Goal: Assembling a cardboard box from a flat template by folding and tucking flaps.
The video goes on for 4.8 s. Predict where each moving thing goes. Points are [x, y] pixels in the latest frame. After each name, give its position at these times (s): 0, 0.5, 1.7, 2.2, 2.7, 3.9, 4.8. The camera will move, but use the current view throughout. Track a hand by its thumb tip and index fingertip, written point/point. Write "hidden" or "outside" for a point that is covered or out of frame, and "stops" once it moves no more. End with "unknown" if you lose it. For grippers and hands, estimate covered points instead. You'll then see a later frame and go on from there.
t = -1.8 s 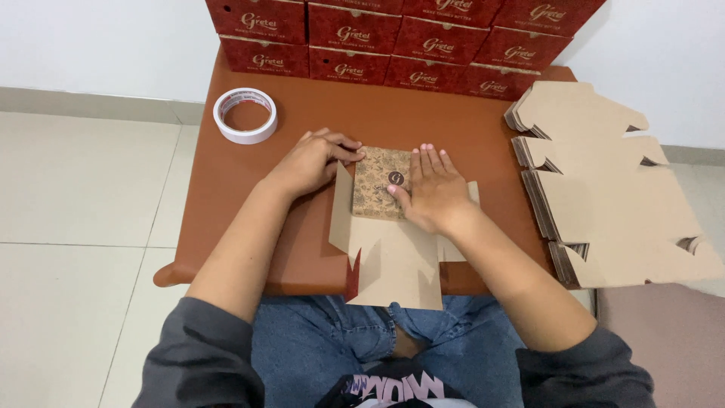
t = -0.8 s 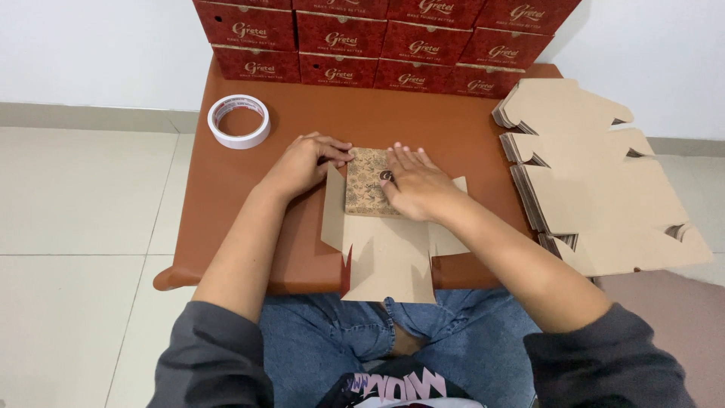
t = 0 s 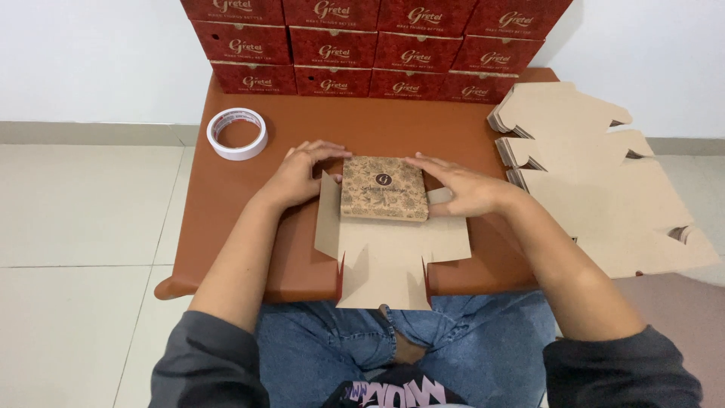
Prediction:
red and tan cardboard box with floral lid: [385, 224] [383, 203] [388, 221] [419, 220] [425, 221] [397, 202] [391, 210]
left hand: [342, 180]/[351, 157] [339, 157]/[327, 127] [303, 307]/[308, 299] [396, 326]/[399, 315] [410, 262]/[403, 257] [423, 246]/[426, 251] [332, 226]/[343, 219]
right hand: [435, 211]/[413, 160] [411, 140]/[417, 133] [489, 294]/[484, 278] [432, 345]/[429, 317] [463, 315]/[453, 316] [452, 263]/[449, 258] [455, 313]/[448, 306]

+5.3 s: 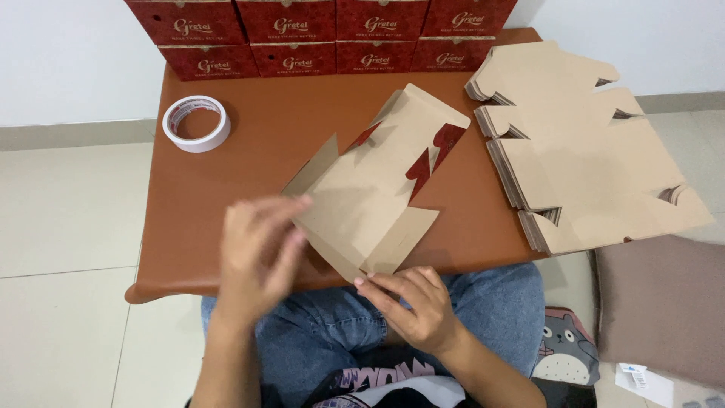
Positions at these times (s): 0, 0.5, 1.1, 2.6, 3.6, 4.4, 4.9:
left hand: [305, 232]/[307, 203] [366, 297]/[372, 285] [346, 272]/[347, 266] [346, 244]/[352, 227] [352, 248]/[359, 236] [359, 251]/[368, 239] [369, 270]/[357, 251]
right hand: [366, 287]/[360, 281] [417, 249]/[415, 240] [391, 240]/[397, 235] [430, 213]/[431, 211] [399, 226]/[393, 233] [393, 227]/[386, 234] [383, 259]/[380, 244]

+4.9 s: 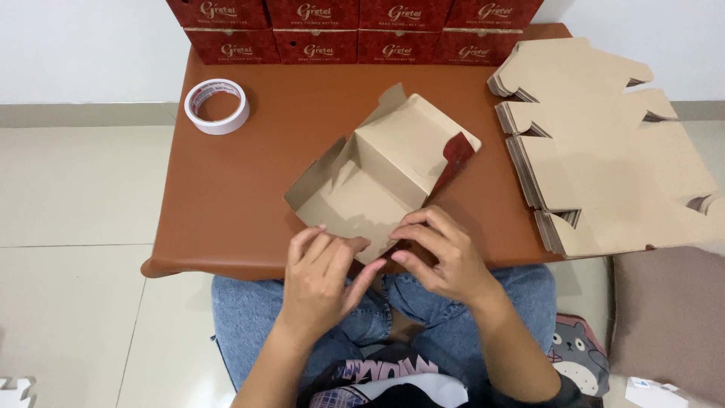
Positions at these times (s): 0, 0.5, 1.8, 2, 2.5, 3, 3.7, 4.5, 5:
red and tan cardboard box with floral lid: [379, 176] [377, 175] [377, 179] [376, 178] [376, 176] [376, 175] [389, 180] [397, 205] [398, 207]
left hand: [379, 262]/[369, 243] [393, 263]/[399, 252] [338, 217]/[339, 214] [354, 218]/[355, 215] [381, 228]/[394, 221] [354, 212]/[370, 215] [327, 122]/[323, 112] [361, 202]/[351, 156] [329, 239]/[352, 175]
right hand: [394, 252]/[392, 237] [412, 271]/[405, 241] [418, 236]/[410, 225] [414, 239]/[405, 230] [411, 241]/[404, 231] [450, 230]/[440, 211] [484, 154]/[487, 127] [442, 202]/[464, 149] [455, 227]/[453, 189]

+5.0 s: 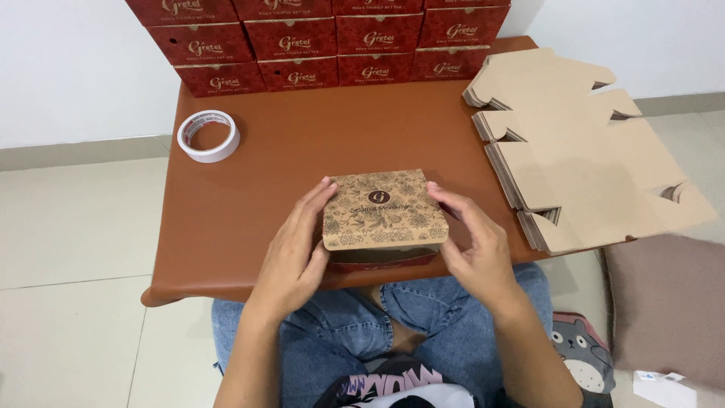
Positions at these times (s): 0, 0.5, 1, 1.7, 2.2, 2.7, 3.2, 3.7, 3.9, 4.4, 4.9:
red and tan cardboard box with floral lid: [382, 215] [379, 216] [381, 216] [381, 217] [381, 214] [498, 55] outside outside outside outside outside
left hand: [316, 249]/[334, 188] [360, 261]/[355, 215] [365, 261]/[360, 213] [358, 257]/[357, 215] [347, 261]/[322, 213] [438, 101]/[423, 23] outside outside outside [414, 70]/[401, 54] [379, 232]/[368, 199]
right hand: [436, 229]/[430, 193] [422, 252]/[417, 224] [412, 255]/[410, 235] [417, 256]/[409, 236] [406, 270]/[411, 230] [518, 127]/[537, 70] outside outside outside outside [396, 237]/[401, 199]

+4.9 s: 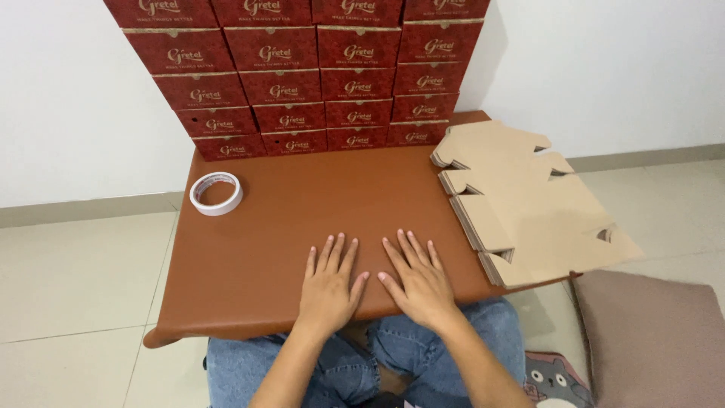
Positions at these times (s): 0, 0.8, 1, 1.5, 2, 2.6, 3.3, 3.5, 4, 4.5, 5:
flat red and tan cardboard box template: [527, 204] [527, 204] [527, 204] [527, 204] [527, 204] [523, 183] [432, 245] [375, 241] [337, 230] [348, 218] [338, 212]
left hand: [366, 273]/[356, 244] [373, 273]/[363, 242] [372, 273]/[363, 242] [372, 273]/[359, 237] [373, 273]/[359, 238] [372, 273]/[359, 237] [347, 290]/[327, 246] [293, 308]/[280, 266] [302, 316]/[309, 304] [303, 268]/[298, 282] [360, 302]/[349, 262]
right hand: [381, 277]/[385, 243] [417, 281]/[415, 248] [482, 271]/[492, 240] [496, 286]/[501, 251] [504, 283]/[504, 250] [524, 265]/[526, 239] [407, 331]/[387, 309] [339, 319]/[323, 308] [382, 312]/[362, 276] [397, 254]/[397, 249] [343, 312]/[356, 269]

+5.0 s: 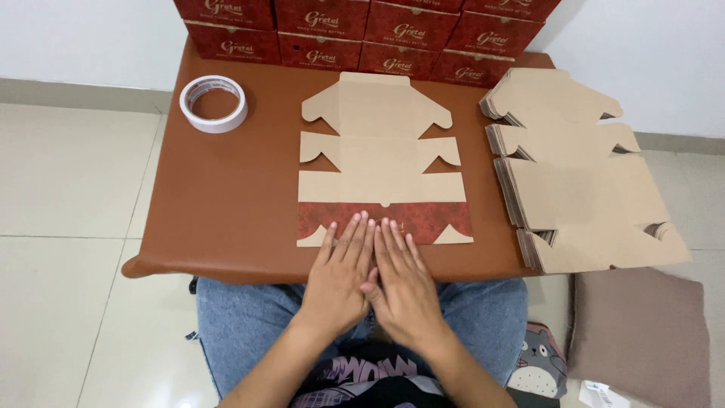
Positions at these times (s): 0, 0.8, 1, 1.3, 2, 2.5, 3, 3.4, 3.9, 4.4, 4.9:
flat red and tan cardboard box template: [381, 164] [384, 163] [384, 163] [384, 171] [385, 185] [377, 186] [378, 186] [372, 184] [376, 187] [377, 188] [396, 199]
left hand: [379, 269]/[373, 222] [383, 250]/[375, 201] [361, 301]/[345, 202] [334, 303]/[345, 211] [319, 213]/[311, 208] [322, 198]/[292, 175] [374, 223]/[370, 183] [338, 195]/[320, 160] [366, 233]/[371, 201] [335, 190]/[313, 131] [315, 207]/[339, 192]
right hand: [363, 279]/[378, 230] [377, 264]/[383, 213] [420, 241]/[433, 195] [410, 283]/[432, 215] [464, 215]/[484, 198] [439, 207]/[470, 167] [362, 228]/[370, 193] [412, 198]/[429, 166] [389, 234]/[386, 200] [417, 184]/[429, 145] [472, 198]/[442, 188]

